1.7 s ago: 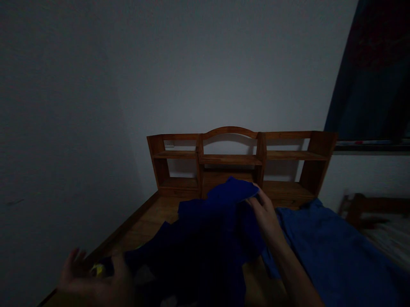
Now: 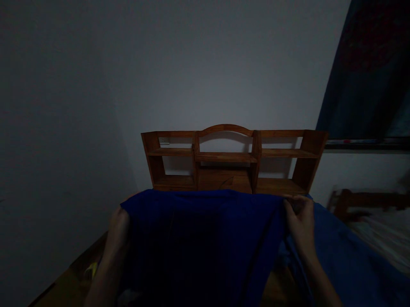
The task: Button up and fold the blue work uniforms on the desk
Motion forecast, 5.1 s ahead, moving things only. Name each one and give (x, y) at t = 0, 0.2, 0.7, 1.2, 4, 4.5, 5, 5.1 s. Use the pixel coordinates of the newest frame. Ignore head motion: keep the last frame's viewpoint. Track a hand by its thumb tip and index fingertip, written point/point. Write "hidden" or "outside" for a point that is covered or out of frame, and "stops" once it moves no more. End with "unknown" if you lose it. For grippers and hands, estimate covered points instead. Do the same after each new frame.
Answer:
dark blue work jacket with reflective stripes: (202, 243) (191, 252) (233, 244) (252, 259) (225, 120) (217, 130) (226, 153) (225, 151)
left hand: (140, 202)/(145, 200) (171, 204)/(176, 195) (183, 212)/(190, 197) (198, 234)/(198, 224) unknown
right hand: (286, 203)/(294, 200) (240, 227)/(260, 196) (308, 211)/(303, 192) unknown

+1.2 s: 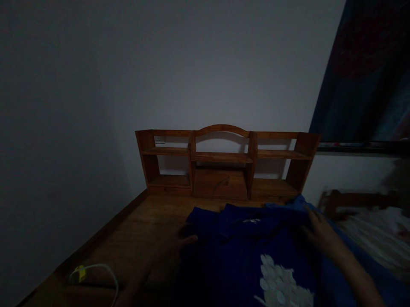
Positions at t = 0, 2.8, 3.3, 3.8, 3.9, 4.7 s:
dark blue work jacket with reflective stripes: (247, 258) (224, 119) (215, 128) (223, 152) (222, 151) (227, 152)

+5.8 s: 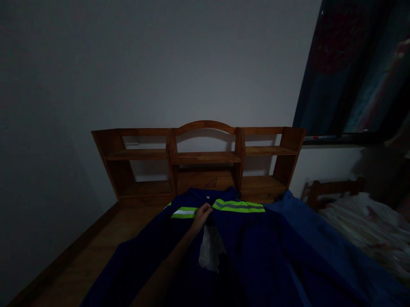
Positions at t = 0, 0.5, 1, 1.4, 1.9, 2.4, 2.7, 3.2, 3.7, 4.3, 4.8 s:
dark blue work jacket with reflective stripes: (221, 254) (216, 258) (215, 254) (211, 253) (208, 246) (204, 247) (207, 247) (207, 249) (208, 251) (207, 254) (207, 255)
left hand: (213, 209)/(212, 211) (211, 212)/(211, 209) (205, 211)/(204, 213) (201, 220)/(201, 216) (201, 220)/(199, 221) (201, 212)/(201, 214) (201, 216)/(202, 216) (207, 219)/(207, 217) (205, 215)/(204, 217) (206, 218)/(203, 219) (205, 220)/(202, 219)

